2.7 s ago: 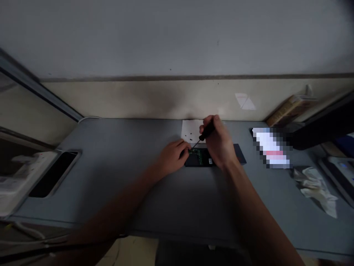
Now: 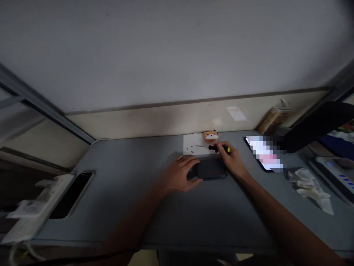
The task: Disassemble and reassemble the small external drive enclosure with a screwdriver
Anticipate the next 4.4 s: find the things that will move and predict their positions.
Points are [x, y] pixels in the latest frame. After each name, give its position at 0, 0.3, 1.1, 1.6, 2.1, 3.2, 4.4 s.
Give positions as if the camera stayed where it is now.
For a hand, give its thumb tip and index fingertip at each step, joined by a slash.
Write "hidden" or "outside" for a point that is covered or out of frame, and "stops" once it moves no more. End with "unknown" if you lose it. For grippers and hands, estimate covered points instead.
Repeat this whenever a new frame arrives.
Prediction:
black and yellow screwdriver: [216, 148] [212, 148] [220, 153] [219, 154] [217, 149] [219, 149] [253, 149]
dark gray enclosure cover: [211, 168] [209, 167] [206, 157] [207, 158] [207, 158] [205, 159] [214, 160]
enclosure base with circuit board: [209, 175] [208, 170] [207, 165] [207, 165] [207, 165] [205, 166] [212, 166]
left hand: [202, 180]/[201, 163] [197, 170]/[198, 166] [191, 164]/[195, 159] [194, 164]/[197, 164] [193, 166]/[197, 166] [188, 156]/[192, 152] [207, 166]/[212, 162]
right hand: [217, 143]/[214, 147] [213, 145]/[210, 146] [228, 138]/[224, 149] [226, 139]/[221, 150] [220, 140]/[216, 148] [225, 138]/[217, 148] [270, 128]/[255, 146]

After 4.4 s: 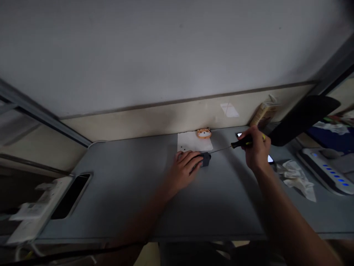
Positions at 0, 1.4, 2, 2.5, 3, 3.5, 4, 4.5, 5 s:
black and yellow screwdriver: [238, 144] [227, 136] [201, 143] [212, 137] [214, 138] [215, 137] [209, 143] [206, 144] [206, 144]
dark gray enclosure cover: [204, 157] [204, 157] [195, 154] [197, 154] [196, 157] [198, 157] [195, 158] stops
enclosure base with circuit board: [203, 162] [205, 161] [196, 162] [198, 164] [197, 167] [198, 165] [196, 163] stops
left hand: [198, 162]/[203, 159] [196, 164]/[206, 158] [178, 159]/[183, 154] [185, 159]/[187, 158] [186, 159]/[187, 160] [191, 174]/[192, 159] [183, 152]/[188, 159] [178, 156]/[184, 156] [177, 157]/[185, 156]
right hand: [252, 124]/[241, 142] [232, 119]/[229, 131] [204, 137]/[202, 142] [218, 128]/[215, 135] [219, 128]/[217, 136] [222, 127]/[219, 135] [215, 130]/[211, 138] [211, 133]/[206, 141] [211, 132]/[207, 140]

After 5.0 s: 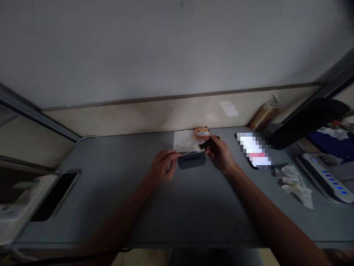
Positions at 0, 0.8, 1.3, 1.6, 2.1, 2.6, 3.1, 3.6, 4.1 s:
black and yellow screwdriver: [204, 145] [205, 145] [205, 145] [205, 146] [199, 145] [198, 145] [221, 139] [224, 143] [224, 142]
dark gray enclosure cover: [192, 159] [192, 160] [193, 159] [193, 160] [192, 161] [192, 161] [194, 159] [195, 161] [202, 158]
left hand: [172, 158]/[181, 157] [171, 157]/[179, 157] [172, 159]/[182, 158] [173, 159]/[182, 159] [172, 158]/[180, 158] [181, 164]/[184, 159] [181, 160]/[184, 156] [184, 149]/[189, 153] [199, 159]/[204, 152]
right hand: [210, 133]/[205, 141] [211, 133]/[206, 141] [211, 135]/[206, 141] [211, 135]/[206, 141] [202, 141]/[199, 142] [202, 141]/[198, 142] [231, 128]/[224, 137] [232, 128]/[229, 138] [232, 130]/[230, 137]

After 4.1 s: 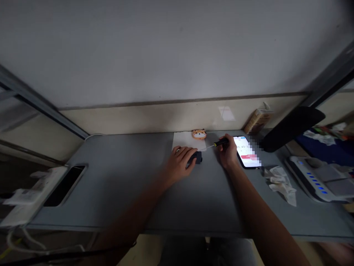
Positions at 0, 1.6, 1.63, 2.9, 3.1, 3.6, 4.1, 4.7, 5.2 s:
black and yellow screwdriver: [218, 143] [222, 141] [222, 141] [223, 147] [223, 152] [218, 165] [215, 171] [202, 171] [208, 160]
dark gray enclosure cover: [196, 157] [197, 157] [197, 157] [190, 155] [190, 154] [191, 159] stops
left hand: [194, 157]/[198, 151] [194, 157]/[199, 154] [193, 157]/[199, 154] [185, 161]/[185, 152] [185, 156]/[182, 150] [184, 155]/[185, 154] [185, 155]/[185, 157] [183, 152]/[185, 153] [190, 161]/[190, 162]
right hand: [225, 132]/[223, 139] [228, 131]/[227, 138] [228, 131]/[227, 138] [232, 136]/[228, 144] [235, 143]/[232, 149] [219, 154]/[218, 163] [214, 163]/[213, 170] [197, 168]/[196, 173] [216, 150]/[210, 158]

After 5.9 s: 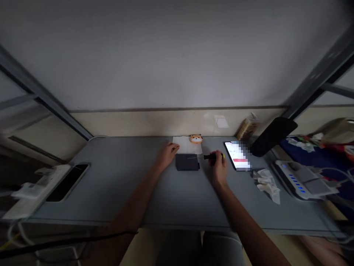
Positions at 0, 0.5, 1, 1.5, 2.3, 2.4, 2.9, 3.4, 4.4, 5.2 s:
black and yellow screwdriver: [209, 157] [213, 155] [208, 159] [205, 165] [208, 162] [210, 160] [209, 159] [212, 158] [213, 159] [211, 173]
dark gray enclosure cover: [187, 162] [188, 162] [179, 170] [180, 169] [179, 171] [180, 170] [178, 167] [178, 167] [179, 167] [186, 170]
left hand: [179, 147]/[181, 149] [184, 157]/[183, 154] [177, 160]/[189, 157] [177, 158]/[188, 159] [189, 164]/[191, 165] [191, 167]/[191, 166] [177, 147]/[179, 149] [166, 145]/[170, 146] [177, 169]/[183, 156] [179, 182]/[179, 167]
right hand: [217, 148]/[211, 155] [221, 147]/[215, 154] [214, 149]/[211, 158] [208, 154]/[206, 163] [212, 151]/[209, 159] [217, 149]/[212, 157] [217, 149]/[212, 156] [220, 147]/[214, 156] [221, 148]/[215, 156] [210, 163]/[213, 174]

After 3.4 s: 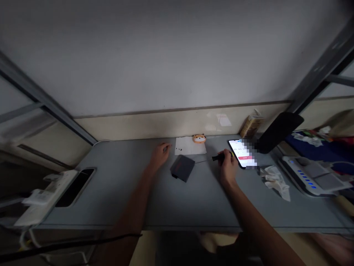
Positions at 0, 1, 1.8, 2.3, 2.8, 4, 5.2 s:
black and yellow screwdriver: [217, 157] [218, 158] [218, 172] [220, 170] [206, 171] [215, 163] [200, 150]
dark gray enclosure cover: [183, 168] [184, 167] [191, 170] [195, 167] [200, 169] [208, 167] [208, 168]
left hand: [170, 146]/[174, 147] [182, 170]/[187, 156] [185, 183]/[184, 167] [190, 179]/[188, 162] [189, 179]/[189, 158] [190, 174]/[192, 164] [188, 171]/[192, 166]
right hand: [225, 146]/[219, 155] [226, 146]/[220, 155] [216, 162]/[220, 173] [219, 163]/[217, 169] [201, 167]/[202, 174] [210, 157]/[210, 164] [204, 137]/[203, 143]

